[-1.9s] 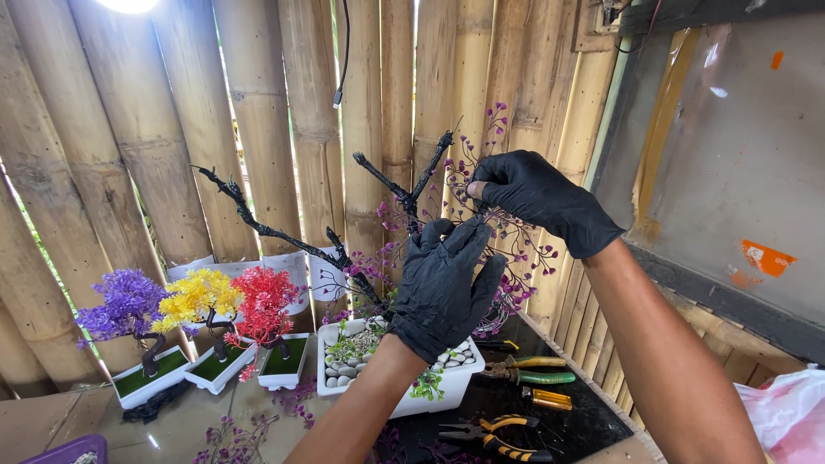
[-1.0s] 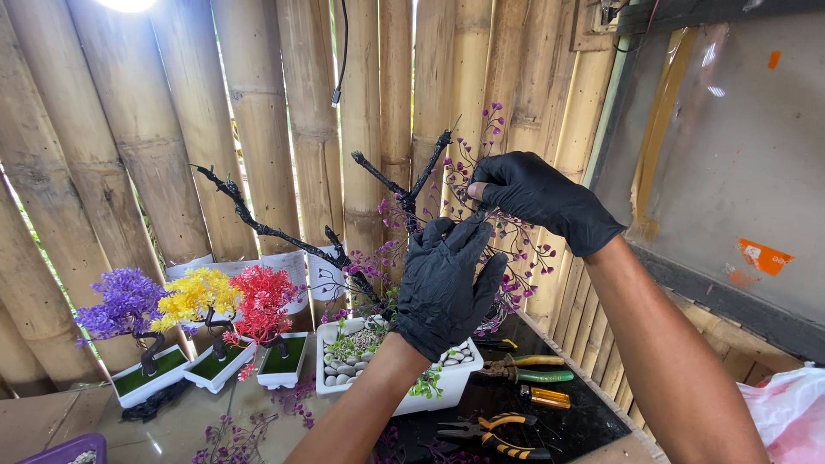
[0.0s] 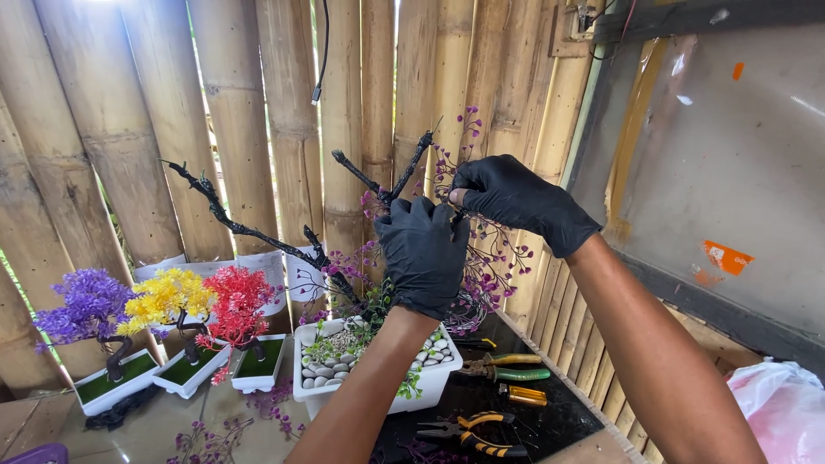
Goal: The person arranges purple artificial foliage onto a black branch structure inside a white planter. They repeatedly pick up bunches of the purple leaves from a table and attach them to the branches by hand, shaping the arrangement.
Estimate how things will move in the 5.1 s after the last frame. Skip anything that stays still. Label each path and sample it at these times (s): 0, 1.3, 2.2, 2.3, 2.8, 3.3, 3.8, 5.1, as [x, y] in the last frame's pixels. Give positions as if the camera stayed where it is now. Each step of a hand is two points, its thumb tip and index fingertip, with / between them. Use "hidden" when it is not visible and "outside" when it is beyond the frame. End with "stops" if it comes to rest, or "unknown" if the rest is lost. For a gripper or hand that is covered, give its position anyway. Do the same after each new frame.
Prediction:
bunch of purple foliage: [206, 445] [206, 445] [206, 445] [206, 445] outside outside outside outside
left hand: [470, 212]/[449, 199] [477, 225]/[454, 199] [209, 454]/[192, 454] outside outside outside outside outside
right hand: [452, 197]/[457, 202] [461, 196]/[466, 204] [388, 365]/[375, 364] outside outside [283, 442]/[272, 422] outside outside

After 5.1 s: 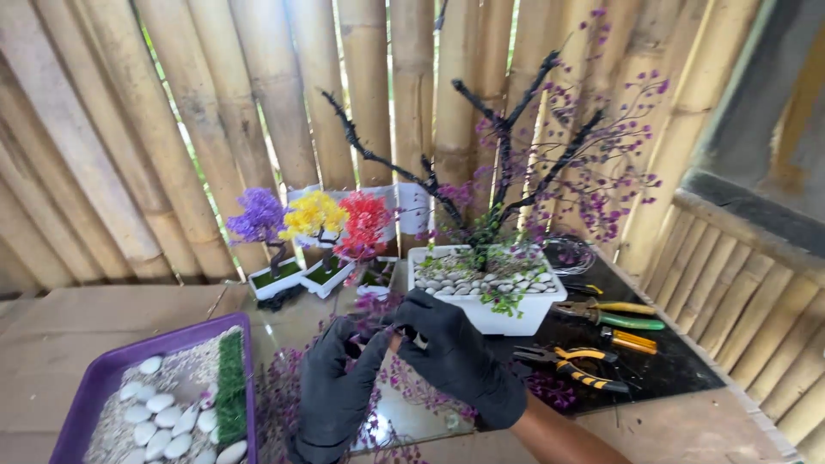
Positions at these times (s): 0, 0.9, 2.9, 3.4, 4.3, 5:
purple foliage sprig: [393, 329] outside [677, 84] [682, 82] [675, 90] [679, 114]
purple foliage sprig: [361, 333] [389, 211] hidden [550, 83] [554, 88] [512, 117]
left hand: [381, 337]/[379, 334] [446, 219]/[438, 208] unknown
right hand: [386, 334]/[386, 325] [772, 167]/[812, 159] [604, 112]/[611, 115] [615, 106]/[609, 120] [606, 115]/[605, 126] [617, 145]/[621, 137]

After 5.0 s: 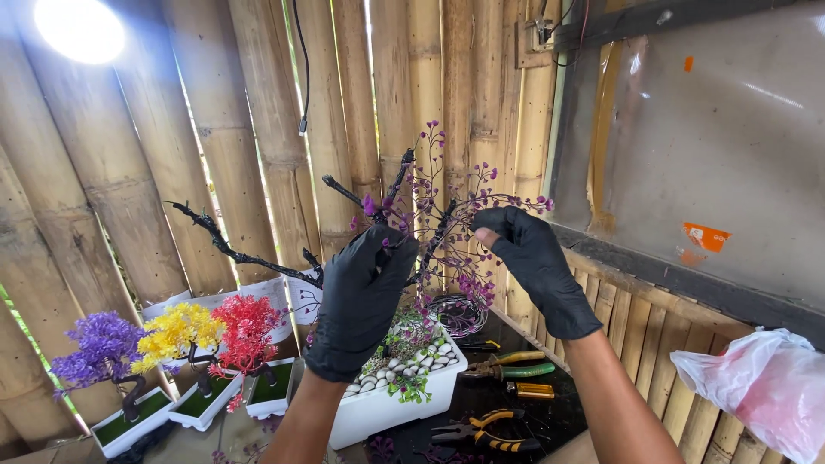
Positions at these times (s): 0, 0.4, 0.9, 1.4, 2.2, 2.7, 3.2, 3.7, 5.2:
purple foliage sprig: [378, 217] [392, 253] [454, 298] [469, 168] [445, 137] [450, 137] [435, 145] [420, 163] [412, 178]
left hand: [412, 247]/[405, 241] [393, 310]/[389, 292] [441, 303]/[437, 300] [443, 248]/[439, 238] [454, 208]/[446, 195] [457, 215]/[446, 198] [456, 213]/[443, 193] [458, 216]/[446, 197] [442, 252]/[434, 231]
right hand: [475, 228]/[476, 220] [542, 239]/[538, 238] [443, 298]/[468, 306] [446, 238]/[455, 234] [444, 184]/[453, 189] [454, 177]/[454, 173] [440, 197]/[452, 197] [433, 194]/[445, 196] [440, 195]/[442, 189]

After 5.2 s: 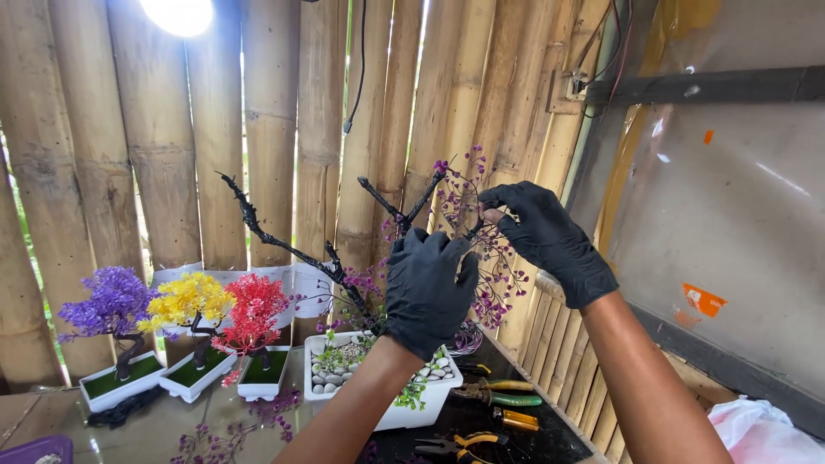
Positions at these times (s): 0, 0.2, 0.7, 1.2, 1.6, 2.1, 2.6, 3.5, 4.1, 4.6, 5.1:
purple foliage sprig: hidden hidden hidden hidden outside outside outside [495, 386] [593, 330] [579, 202] [537, 193]
bunch of purple foliage: [222, 442] [222, 442] [222, 442] outside outside outside stops
left hand: [476, 261]/[470, 240] [442, 300]/[438, 283] outside outside outside outside outside [414, 376]/[412, 372] [508, 335]/[507, 330] [480, 267]/[481, 250] [493, 226]/[476, 214]
right hand: [483, 207]/[485, 202] [507, 207]/[508, 179] outside outside outside outside outside/[307, 448] [568, 372]/[523, 372] [519, 339]/[523, 335] [514, 220]/[525, 212] [499, 201]/[510, 192]

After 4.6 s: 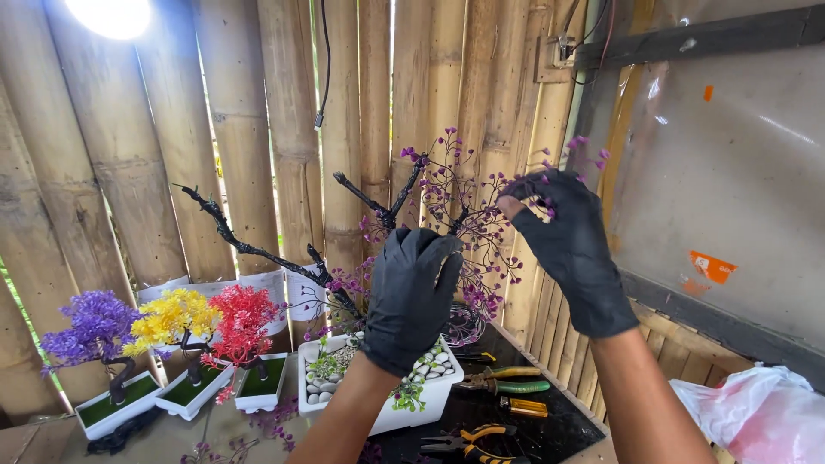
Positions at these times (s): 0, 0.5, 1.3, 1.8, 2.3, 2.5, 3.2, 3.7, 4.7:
purple foliage sprig: [561, 174] [517, 169] [517, 162] [519, 163] [511, 170] [511, 177] [520, 186] [505, 195] hidden
left hand: [460, 255]/[460, 236] [473, 208]/[455, 197] [476, 212]/[462, 203] [477, 213]/[459, 200] [481, 219]/[460, 200] [480, 217]/[459, 199] [456, 242]/[448, 217] [306, 422]/[306, 405] outside
right hand: [494, 200]/[505, 191] [477, 181]/[489, 170] [485, 190]/[496, 165] [484, 195]/[493, 163] [478, 199]/[486, 171] [467, 209]/[485, 176] [487, 223]/[506, 194] [500, 378]/[503, 349] outside

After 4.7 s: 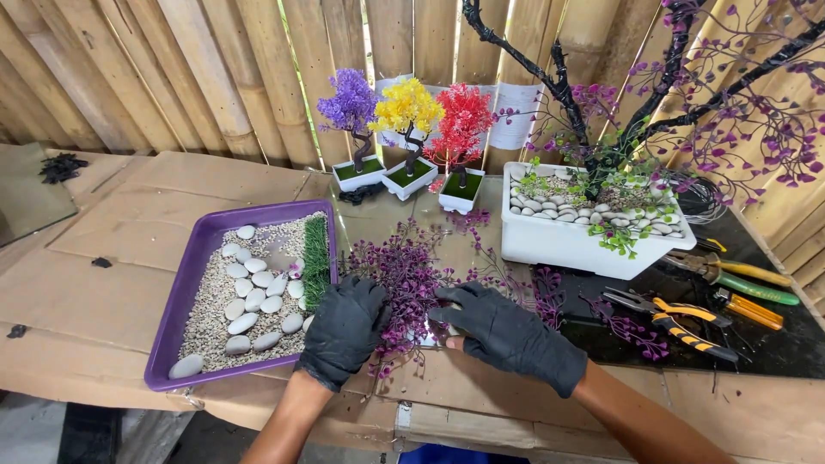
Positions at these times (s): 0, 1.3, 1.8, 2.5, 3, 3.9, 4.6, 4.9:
purple foliage sprig: hidden hidden hidden hidden hidden [439, 312] [419, 291] [391, 281]
bunch of purple foliage: [402, 284] [420, 272] [419, 273] [422, 273] [419, 273] [425, 272] [431, 280] [431, 283]
left hand: [391, 309]/[383, 295] [441, 354]/[417, 298] [432, 345]/[416, 303] [436, 339]/[420, 295] [443, 329]/[431, 290] [433, 322]/[438, 299] [388, 300]/[393, 302] [332, 286]/[340, 290]
right hand: [443, 344]/[437, 316] [462, 306]/[460, 292] [472, 313]/[459, 299] [471, 309]/[465, 281] [464, 309]/[466, 285] [465, 310]/[471, 307] [467, 316]/[475, 295] [480, 309]/[485, 294]

